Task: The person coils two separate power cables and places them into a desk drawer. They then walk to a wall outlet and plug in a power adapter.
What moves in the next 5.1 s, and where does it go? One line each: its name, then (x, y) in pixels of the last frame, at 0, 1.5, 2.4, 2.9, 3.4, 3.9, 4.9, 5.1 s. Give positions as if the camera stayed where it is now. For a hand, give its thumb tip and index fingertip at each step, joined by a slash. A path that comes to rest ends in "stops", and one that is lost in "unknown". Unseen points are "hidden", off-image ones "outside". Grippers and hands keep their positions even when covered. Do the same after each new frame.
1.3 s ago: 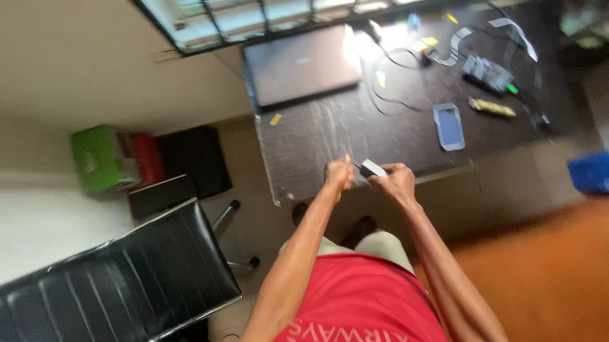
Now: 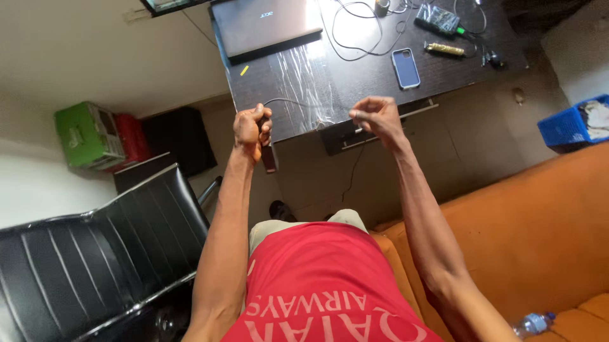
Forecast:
black power adapter with cable: (269, 158) (332, 122) (318, 134) (318, 136) (295, 125) (302, 133) (288, 124) (300, 118)
left hand: (259, 103)/(269, 115) (297, 90)/(313, 98) (292, 88)/(305, 92) (316, 91)/(328, 104) (272, 79)/(284, 80) (297, 90)/(312, 100) (280, 86)/(289, 87) (295, 91)/(307, 98)
right hand: (351, 112)/(353, 111) (323, 99)/(322, 104) (340, 108)/(340, 109) (324, 71)/(329, 88) (331, 107)/(333, 108) (308, 85)/(311, 91) (309, 127)/(312, 130) (304, 88)/(306, 95)

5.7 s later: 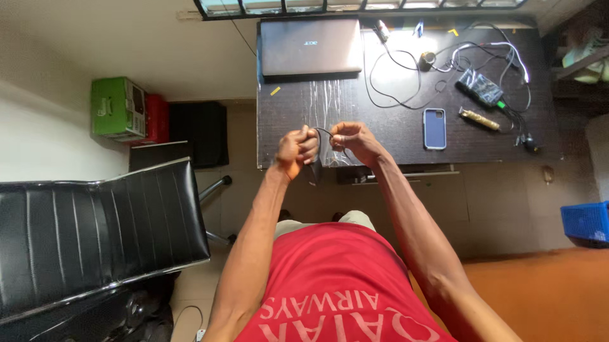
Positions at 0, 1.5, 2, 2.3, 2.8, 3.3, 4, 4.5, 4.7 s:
black power adapter with cable: (313, 169) (312, 170) (317, 172) (315, 175) (327, 159) (323, 182) (317, 182) (305, 182) (309, 180)
left hand: (304, 123)/(311, 136) (320, 128)/(322, 146) (317, 132)/(324, 140) (327, 132)/(334, 142) (340, 133)/(329, 128) (329, 121)/(327, 132) (334, 141)/(337, 153) (335, 149)/(334, 159) (333, 143)/(338, 149)
right hand: (334, 137)/(332, 136) (328, 127)/(329, 128) (313, 159)/(322, 132) (317, 154)/(323, 141) (325, 138)/(325, 136) (327, 145)/(328, 145) (326, 133)/(322, 130) (333, 124)/(315, 136) (339, 123)/(324, 135)

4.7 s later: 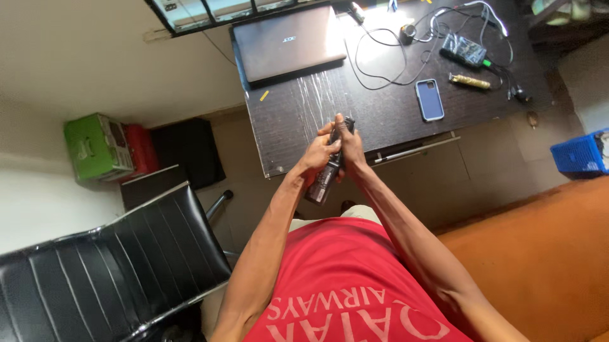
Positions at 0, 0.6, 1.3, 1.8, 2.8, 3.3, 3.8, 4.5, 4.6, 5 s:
black power adapter with cable: (323, 181) (317, 174) (340, 159) (397, 131) (400, 107) (407, 105) (406, 95) (377, 106) (376, 105) (385, 97)
small black cable tie: (424, 57) (424, 57) (424, 57) (424, 57) (424, 57) (432, 56) (413, 49) (379, 76) (376, 77) (404, 81)
left hand: (340, 139)/(345, 144) (334, 134)/(339, 134) (362, 117)/(365, 128) (405, 86)/(410, 95) (396, 67)/(401, 75) (404, 68)/(410, 77) (413, 56)/(417, 66) (384, 66)/(388, 77) (380, 65)/(388, 75) (392, 56)/(397, 68)
right hand: (341, 117)/(326, 132) (344, 125)/(324, 131) (366, 114)/(354, 118) (404, 86)/(394, 89) (434, 65)/(435, 61) (435, 57)/(435, 55) (426, 32)/(423, 37) (392, 58)/(389, 62) (393, 63)/(389, 66) (411, 71)/(412, 71)

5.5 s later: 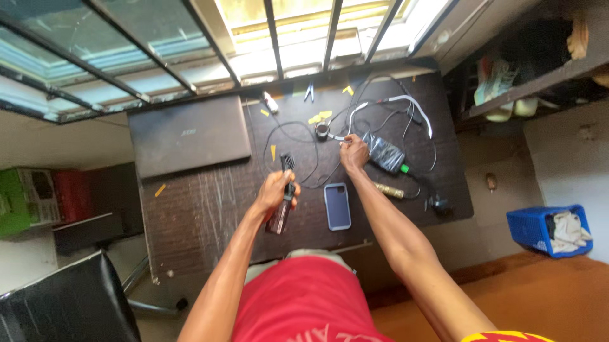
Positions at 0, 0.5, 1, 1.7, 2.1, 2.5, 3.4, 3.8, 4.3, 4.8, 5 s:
black power adapter with cable: (281, 213) (284, 215) (267, 228) (239, 256) (236, 258) (216, 251) (206, 252) (219, 245) (230, 256) (214, 251) (213, 255)
small black cable tie: hidden (345, 133) (278, 192) (252, 215) (253, 218) (244, 213) hidden hidden hidden hidden hidden
left hand: (288, 171)/(293, 181) (287, 175)/(293, 184) (262, 187)/(274, 193) (233, 211)/(243, 217) (229, 212)/(241, 220) (245, 236)/(245, 233) (226, 217)/(227, 222) (233, 219)/(236, 225) (231, 213)/(242, 221) (230, 217)/(234, 222) (234, 225)/(240, 230)
right hand: (342, 142)/(346, 139) (344, 132)/(346, 131) (280, 189)/(278, 189) (265, 205)/(268, 200) (264, 205)/(264, 204) (244, 213)/(251, 202) (237, 227)/(243, 225) (237, 236)/(242, 233) (218, 230)/(226, 213) (243, 196)/(242, 212) (243, 197)/(251, 216)

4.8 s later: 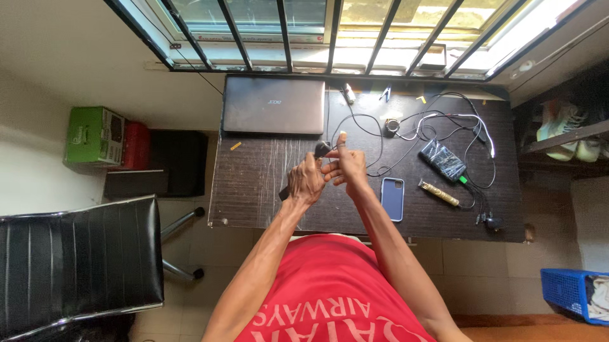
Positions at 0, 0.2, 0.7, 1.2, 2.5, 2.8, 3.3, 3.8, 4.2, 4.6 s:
black power adapter with cable: (294, 186) (296, 186) (289, 183) (309, 201) (308, 204) (307, 201) (307, 202) stops
left hand: (317, 158)/(316, 165) (324, 162)/(323, 172) (329, 163)/(322, 171) (324, 161)/(329, 176) (333, 174)/(335, 170) (329, 170)/(334, 173) (326, 171)/(326, 177) (330, 168)/(334, 174) (328, 169)/(331, 176) (325, 165)/(328, 172)
right hand: (342, 136)/(327, 157) (337, 140)/(334, 163) (338, 144)/(336, 165) (343, 140)/(332, 159) (338, 161)/(337, 165) (332, 163)/(333, 160) (329, 161)/(329, 162) (340, 160)/(337, 163) (341, 170)/(337, 169) (343, 171)/(345, 175)

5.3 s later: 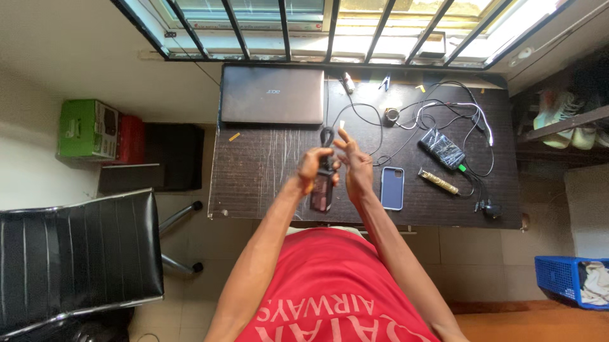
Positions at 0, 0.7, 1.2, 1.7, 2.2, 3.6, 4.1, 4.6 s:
black power adapter with cable: (322, 190) (307, 190) (312, 174) (300, 178) (310, 183) (325, 162) (318, 166) (312, 177)
left hand: (328, 149)/(336, 154) (327, 147)/(323, 174) (336, 154)/(319, 182) (343, 169)/(329, 174) (321, 150)/(322, 155) (319, 158)/(314, 165) (315, 155)/(319, 163) (325, 158)/(328, 156)
right hand: (350, 144)/(336, 147) (339, 147)/(333, 151) (345, 148)/(335, 149) (339, 154)/(331, 158) (344, 143)/(335, 153) (320, 163)/(329, 159) (329, 160)/(330, 155) (345, 141)/(335, 147)

